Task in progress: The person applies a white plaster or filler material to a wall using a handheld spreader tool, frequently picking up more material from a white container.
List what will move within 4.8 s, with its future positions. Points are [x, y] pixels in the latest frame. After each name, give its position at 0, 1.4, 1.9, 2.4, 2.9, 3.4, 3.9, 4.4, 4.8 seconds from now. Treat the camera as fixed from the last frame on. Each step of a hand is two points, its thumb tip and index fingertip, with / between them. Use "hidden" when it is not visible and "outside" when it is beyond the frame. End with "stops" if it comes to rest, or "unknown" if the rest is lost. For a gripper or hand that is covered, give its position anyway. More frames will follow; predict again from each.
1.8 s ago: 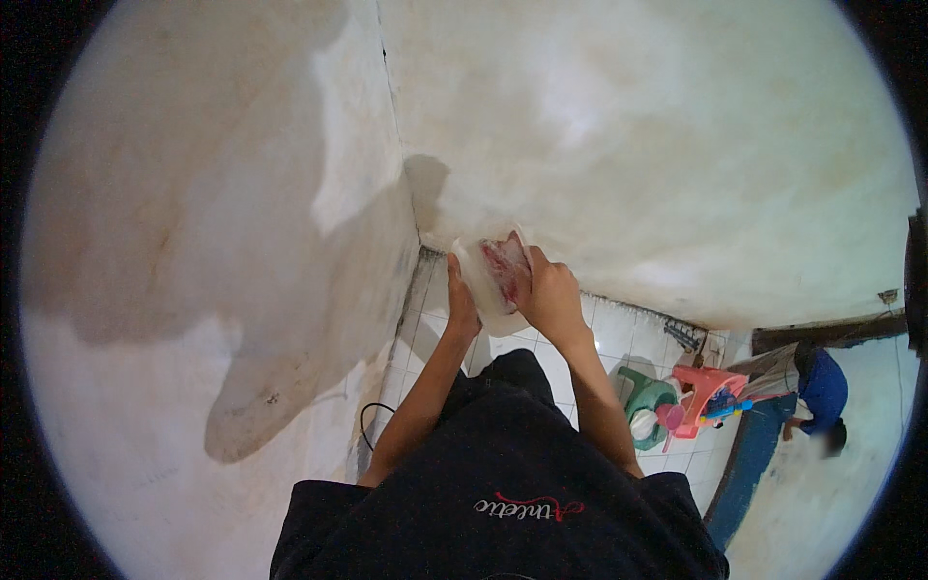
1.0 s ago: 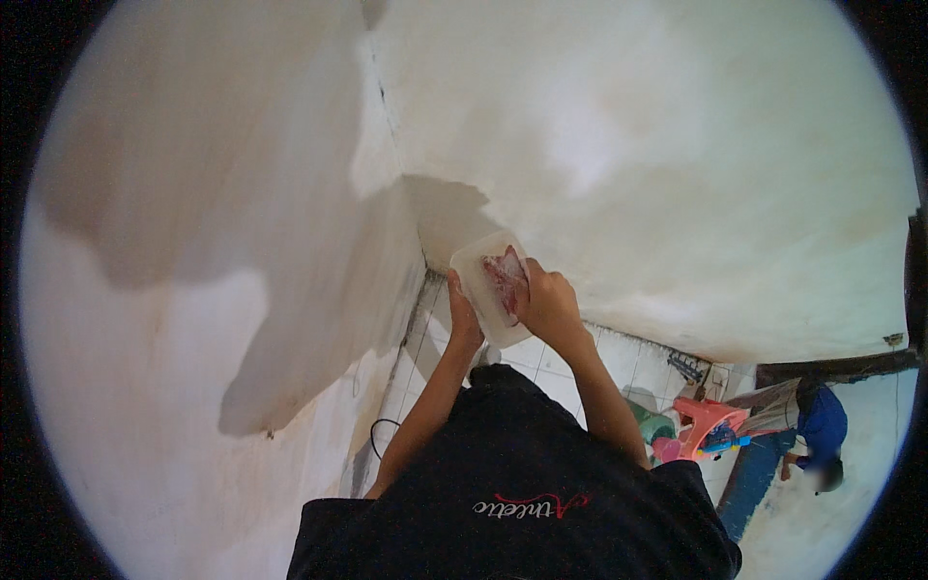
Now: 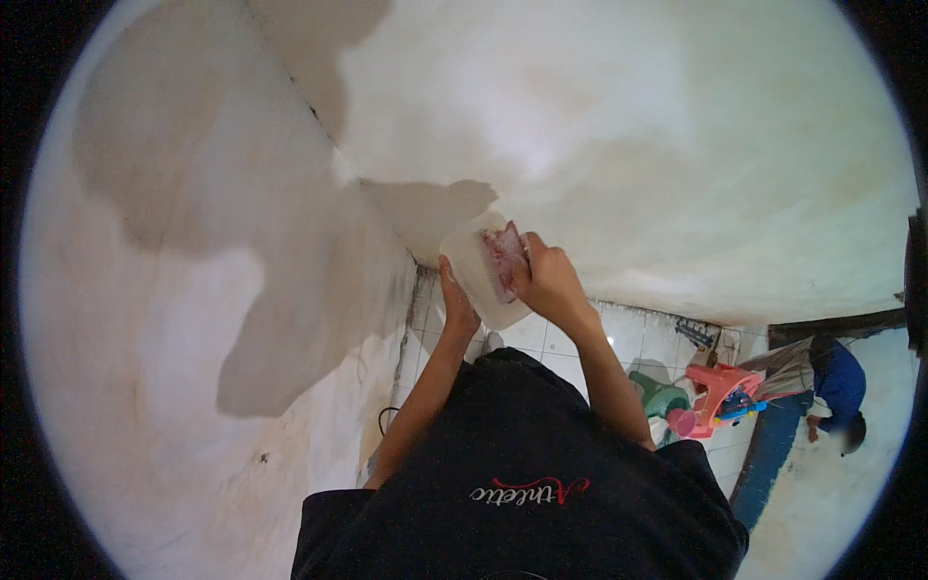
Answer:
red plastic spreader: [506, 260] [461, 286] [472, 293] [481, 290] [485, 285] [495, 264] [550, 126] [570, 183] [556, 153]
white plastic filler container: [486, 271] [456, 297] [467, 300] [459, 296] [460, 291] [460, 294] [466, 305] [456, 311] [446, 312]
left hand: [440, 256]/[471, 241] [406, 285]/[439, 265] [415, 286]/[439, 272] [407, 281]/[432, 269] [418, 267]/[443, 257] [408, 275]/[435, 263] [415, 287]/[445, 274] [409, 295]/[436, 281] [401, 296]/[429, 278]
right hand: [520, 262]/[526, 251] [479, 284]/[482, 272] [485, 285]/[487, 272] [503, 285]/[495, 279] [515, 307]/[504, 281] [523, 279]/[514, 257] [599, 115]/[573, 112] [605, 191]/[572, 174] [586, 154]/[568, 152]

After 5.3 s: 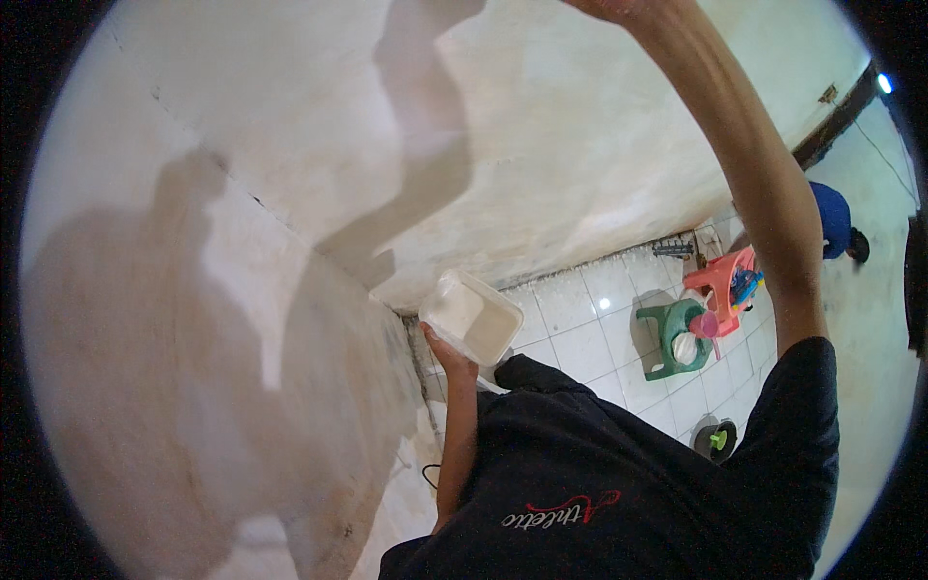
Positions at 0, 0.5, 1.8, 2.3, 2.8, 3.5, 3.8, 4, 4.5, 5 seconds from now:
red plastic spreader: [505, 148] [533, 180] hidden outside [541, 187] [548, 143] [527, 79] [520, 19] outside outside
right hand: outside [556, 171]/[532, 173] outside outside [573, 206]/[569, 182] [576, 170]/[567, 145] [560, 93]/[557, 78] [560, 16]/[568, 13] outside outside

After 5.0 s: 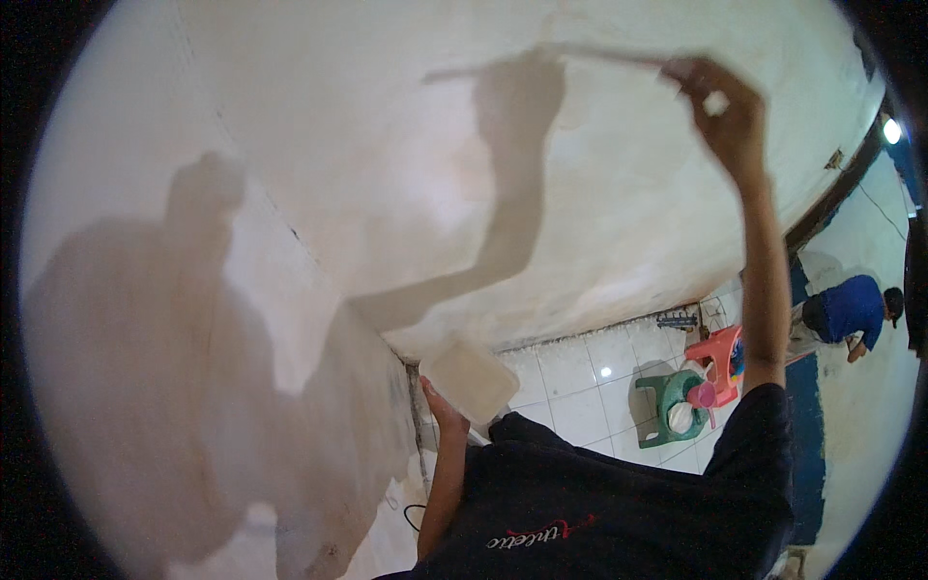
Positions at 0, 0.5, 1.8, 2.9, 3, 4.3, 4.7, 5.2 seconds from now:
red plastic spreader: [616, 57] [486, 185] [545, 111] outside outside outside outside outside
white plastic filler container: [470, 377] [456, 383] [440, 367] [462, 360] [462, 361] [452, 365] [450, 374] [461, 381]
left hand: [423, 377]/[443, 358] [410, 386]/[429, 364] [397, 370]/[417, 351] [419, 359]/[438, 342] [421, 359]/[440, 343] [407, 369]/[426, 347] [407, 378]/[427, 356] [415, 383]/[433, 360]
right hand: [677, 85]/[668, 74] [518, 189]/[518, 179] [582, 95]/[581, 93] outside outside outside outside outside

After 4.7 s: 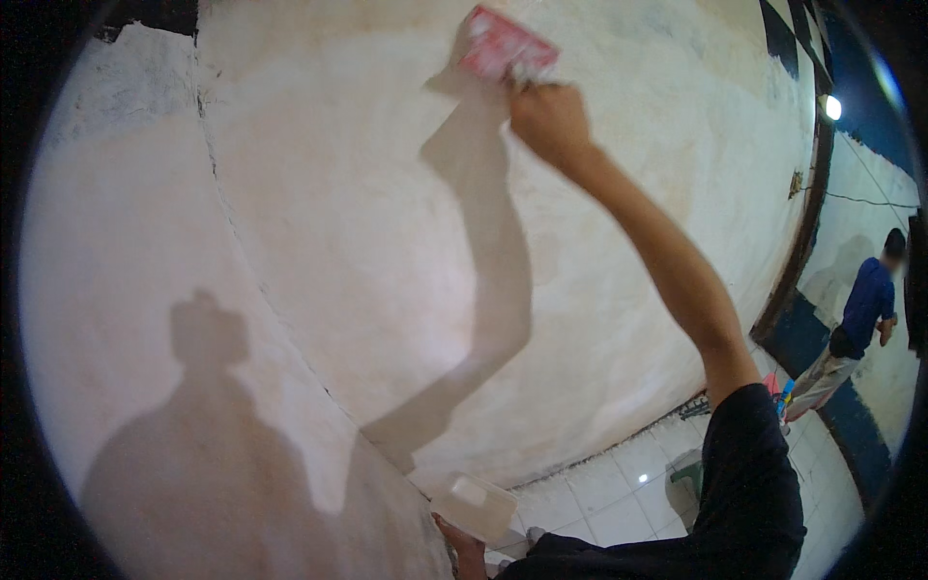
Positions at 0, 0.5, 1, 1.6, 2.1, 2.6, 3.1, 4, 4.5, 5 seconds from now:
red plastic spreader: [509, 48] [583, 59] [434, 302] [485, 483] [487, 483] [480, 468] [483, 467] [465, 259] [447, 34] [496, 7]
white plastic filler container: [474, 506] [485, 511] [484, 510] [489, 500] [484, 495] [471, 498] [475, 496] [487, 494] [479, 491] [491, 492]
left hand: [434, 513]/[451, 493] [441, 516]/[457, 495] [437, 516]/[456, 492] [439, 504]/[461, 481] [433, 503]/[447, 486] [418, 502]/[435, 484] [425, 498]/[443, 480] [431, 504]/[451, 485] [429, 500]/[449, 482] [439, 505]/[456, 486]
right hand: [520, 99]/[522, 91] [600, 109]/[600, 111] [474, 327]/[461, 304] [497, 472]/[499, 467] [503, 467]/[496, 462] [498, 456]/[491, 437] [521, 457]/[497, 448] [492, 257]/[490, 251] outside outside

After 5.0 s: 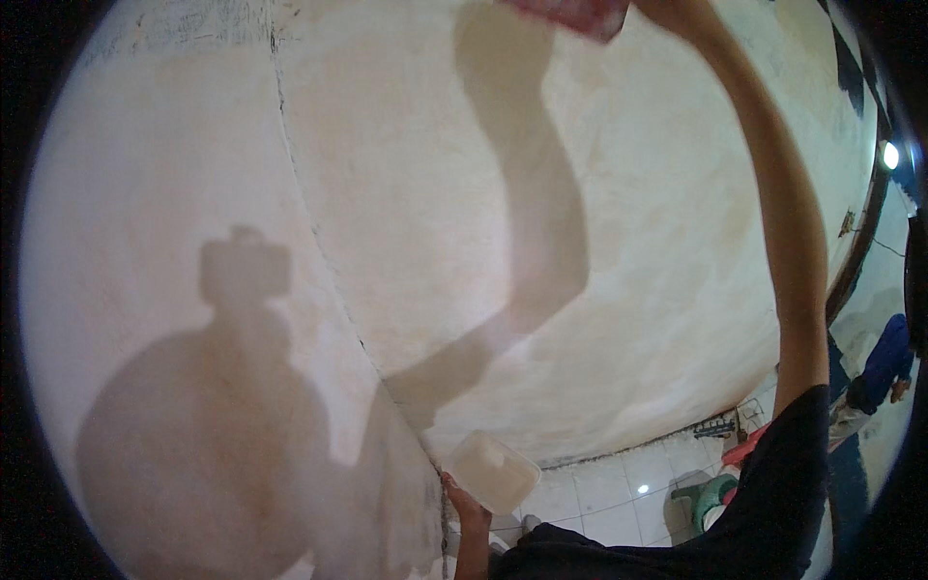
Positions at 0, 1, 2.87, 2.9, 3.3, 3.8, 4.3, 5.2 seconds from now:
red plastic spreader: [574, 13] hidden outside outside [525, 100] outside outside outside
white plastic filler container: [492, 471] [480, 474] [487, 480] [489, 478] [483, 482] stops
left hand: [439, 475]/[459, 460] [432, 478]/[453, 459] [437, 481]/[457, 462] [435, 481]/[456, 463] [433, 484]/[454, 465] [425, 487]/[448, 466] [421, 493]/[445, 471] [428, 484]/[451, 466]
right hand: outside outside outside [668, 3]/outside [543, 71]/[537, 56] outside outside outside

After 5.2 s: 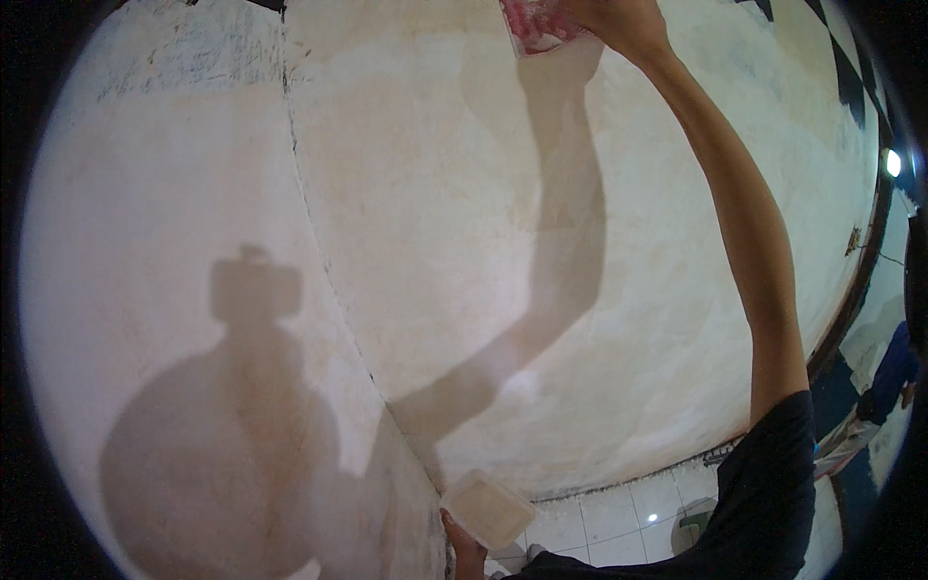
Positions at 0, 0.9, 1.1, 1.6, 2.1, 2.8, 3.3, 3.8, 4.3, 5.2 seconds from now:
red plastic spreader: [541, 23] [659, 34] [706, 43] [687, 82] [694, 39] hidden hidden hidden outside hidden
white plastic filler container: [489, 509] [495, 516] [499, 513] [509, 514] [519, 537] [509, 529] [497, 513] [492, 521] [487, 529] [498, 522]
left hand: [440, 509]/[464, 493] [448, 511]/[473, 496] [454, 509]/[479, 495] [464, 509]/[489, 494] [469, 538]/[494, 518] [458, 532]/[479, 512] [448, 514]/[471, 497] unknown
right hand: [566, 2]/[603, 13] [674, 33]/[703, 54] [722, 40]/[742, 56] [716, 108]/[715, 101] [736, 47]/[727, 25] outside outside outside [434, 16]/[436, 15] [427, 22]/[428, 21]

